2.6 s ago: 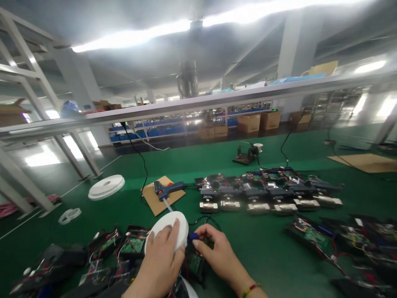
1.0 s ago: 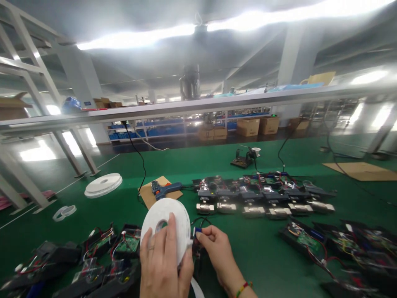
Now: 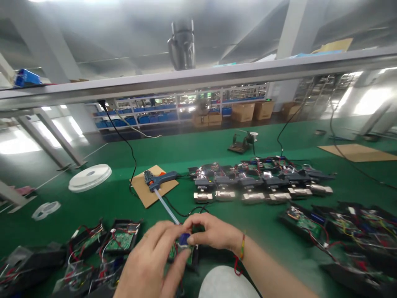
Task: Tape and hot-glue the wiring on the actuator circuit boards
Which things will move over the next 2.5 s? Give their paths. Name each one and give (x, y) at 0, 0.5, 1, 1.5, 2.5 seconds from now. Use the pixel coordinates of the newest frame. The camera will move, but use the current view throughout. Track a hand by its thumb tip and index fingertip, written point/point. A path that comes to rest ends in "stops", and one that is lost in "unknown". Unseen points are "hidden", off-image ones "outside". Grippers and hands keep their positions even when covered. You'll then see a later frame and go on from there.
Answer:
valve actuator with open circuit board: (186, 261) (195, 252) (195, 253) (194, 247) (193, 248)
left hand: (181, 247)/(185, 228) (181, 241)/(192, 223) (183, 251)/(189, 249) (185, 258)/(191, 253) (189, 272)/(194, 271)
right hand: (187, 245)/(181, 238) (194, 243)/(188, 240) (196, 235)/(192, 236) (200, 240)/(193, 241) (201, 249)/(196, 246)

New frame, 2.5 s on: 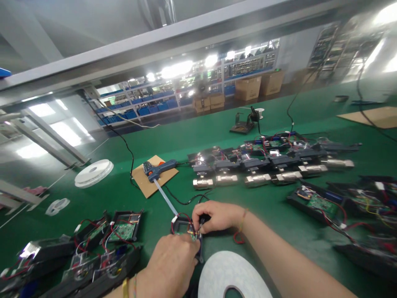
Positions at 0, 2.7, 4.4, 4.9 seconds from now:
valve actuator with open circuit board: (187, 238) (162, 240) (179, 289) (179, 289)
valve actuator with open circuit board: (117, 257) (117, 257) (109, 273) (89, 293)
left hand: (189, 258)/(195, 256) (75, 291)/(78, 261) unknown
right hand: (201, 235)/(196, 232) (147, 293)/(133, 270) (153, 239)/(153, 236) (133, 267)/(135, 257)

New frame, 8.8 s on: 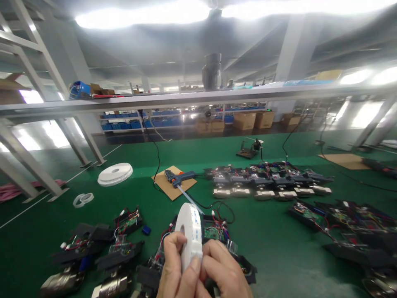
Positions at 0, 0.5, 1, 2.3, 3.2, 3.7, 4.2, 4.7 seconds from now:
white foam tape roll: (189, 236) (139, 229) (154, 222) (165, 222) (166, 221) (165, 212) (150, 229) (151, 218)
right hand: (193, 270)/(204, 289) (194, 214)/(193, 215) (178, 226)/(185, 224) (187, 220)/(188, 218) (187, 219)/(187, 221) (189, 211)/(192, 216) (186, 213)/(185, 215) (185, 232)/(183, 233)

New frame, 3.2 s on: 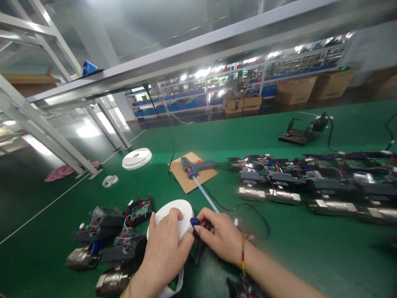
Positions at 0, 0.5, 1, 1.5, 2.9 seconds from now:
white foam tape roll: (172, 222) (169, 214) (140, 241) (149, 220) (154, 218)
left hand: (184, 229)/(183, 223) (190, 224)/(183, 219) (146, 257)/(137, 249) (155, 237)/(148, 225) (156, 232)/(153, 221)
right hand: (197, 227)/(196, 229) (201, 214)/(206, 222) (196, 217)/(196, 220) (194, 241)/(192, 241) (192, 252)/(199, 252)

